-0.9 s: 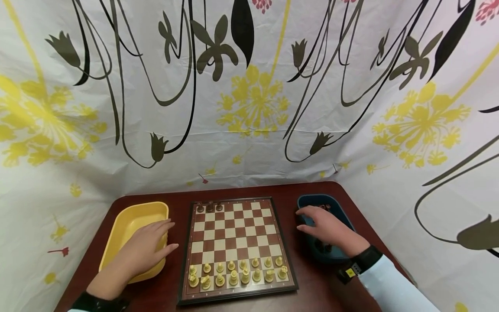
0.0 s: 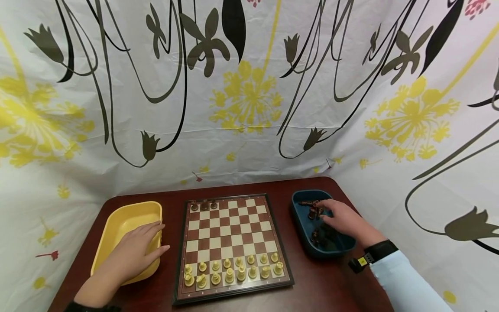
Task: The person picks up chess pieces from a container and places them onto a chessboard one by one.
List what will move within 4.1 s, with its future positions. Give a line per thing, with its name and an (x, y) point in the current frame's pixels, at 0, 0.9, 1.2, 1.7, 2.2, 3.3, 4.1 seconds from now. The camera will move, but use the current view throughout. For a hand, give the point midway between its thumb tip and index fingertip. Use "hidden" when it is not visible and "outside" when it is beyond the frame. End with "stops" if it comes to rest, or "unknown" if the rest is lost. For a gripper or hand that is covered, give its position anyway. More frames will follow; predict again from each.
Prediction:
dark brown chess queen: hidden hidden (317, 205) (314, 203) (314, 203) (311, 192) (281, 190)
right hand: (322, 212) (324, 206) (321, 202) (316, 204) (317, 204) (311, 195) (280, 195)

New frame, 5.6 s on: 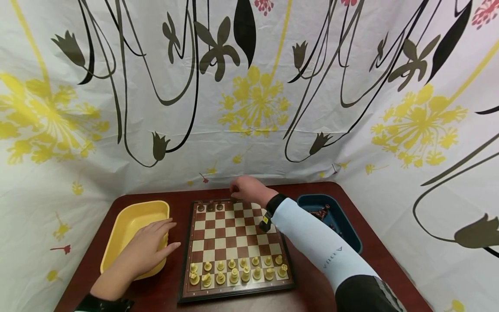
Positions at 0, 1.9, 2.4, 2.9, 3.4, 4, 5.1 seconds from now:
right hand: (233, 195) (229, 200) (242, 197) (271, 192) (302, 195) (318, 199) (320, 213)

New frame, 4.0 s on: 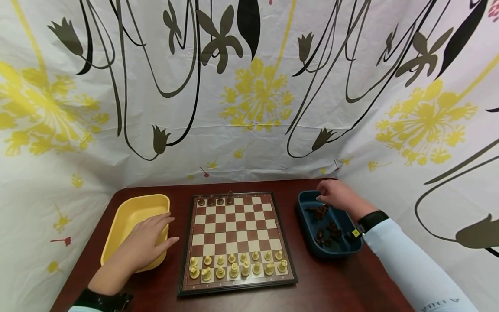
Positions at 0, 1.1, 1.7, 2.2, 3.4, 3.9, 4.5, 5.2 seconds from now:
dark brown chess king: (315, 210) (314, 208) (313, 206) (313, 200) (291, 205) (270, 208) (254, 208) (241, 209)
right hand: (320, 196) (321, 210) (319, 209) (319, 203) (297, 209) (277, 213) (259, 213) (247, 215)

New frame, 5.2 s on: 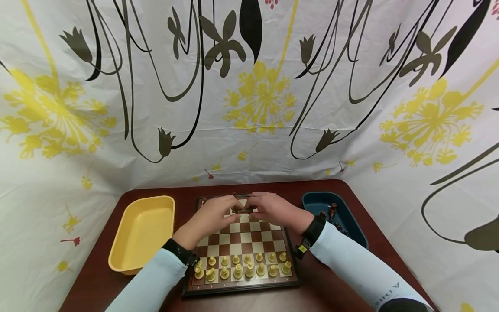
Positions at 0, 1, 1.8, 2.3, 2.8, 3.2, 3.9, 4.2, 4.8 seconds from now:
dark brown chess king: (245, 210) (244, 209) (243, 194) (244, 190) (243, 196) stops
left hand: (245, 215) (245, 212) (248, 194) (251, 188) (250, 196) (249, 198) (248, 196) (240, 192) (207, 208)
right hand: (250, 216) (252, 216) (264, 220) (266, 222) (270, 223) (271, 224) (273, 224) (275, 222) (290, 219)

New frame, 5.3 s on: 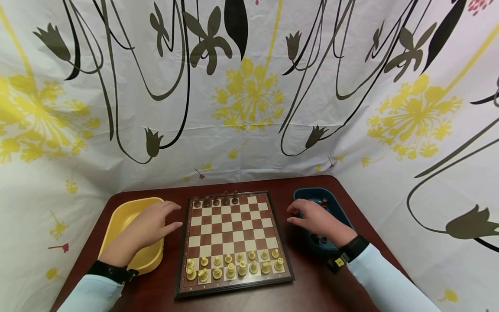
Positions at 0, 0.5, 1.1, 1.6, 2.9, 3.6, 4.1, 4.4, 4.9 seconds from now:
dark brown chess bishop: (322, 208) (322, 208) (322, 208) (322, 211) (319, 209) (320, 208) (322, 202) (309, 201) (284, 204)
left hand: (183, 217) (179, 219) (174, 222) (173, 223) (171, 225) (171, 225) (171, 222) (179, 219) (203, 212)
right hand: (291, 217) (303, 212) (326, 207) (326, 209) (325, 215) (326, 214) (327, 206) (314, 206) (285, 208)

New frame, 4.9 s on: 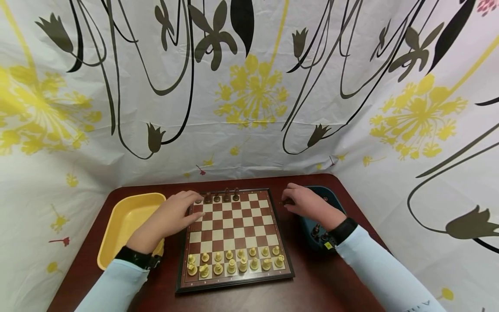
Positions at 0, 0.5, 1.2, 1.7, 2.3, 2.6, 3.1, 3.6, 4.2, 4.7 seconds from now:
dark brown chess bishop: (287, 202) (263, 203) (249, 204) (247, 205) (245, 197) (245, 190) (246, 190) (246, 193) stops
left hand: (205, 209) (232, 207) (245, 210) (245, 209) (249, 199) (250, 188) (251, 190) (250, 195) (249, 194) (242, 189)
right hand: (287, 206) (262, 209) (249, 209) (248, 211) (261, 208) (268, 209) (273, 213) (276, 214) (277, 215) (285, 214)

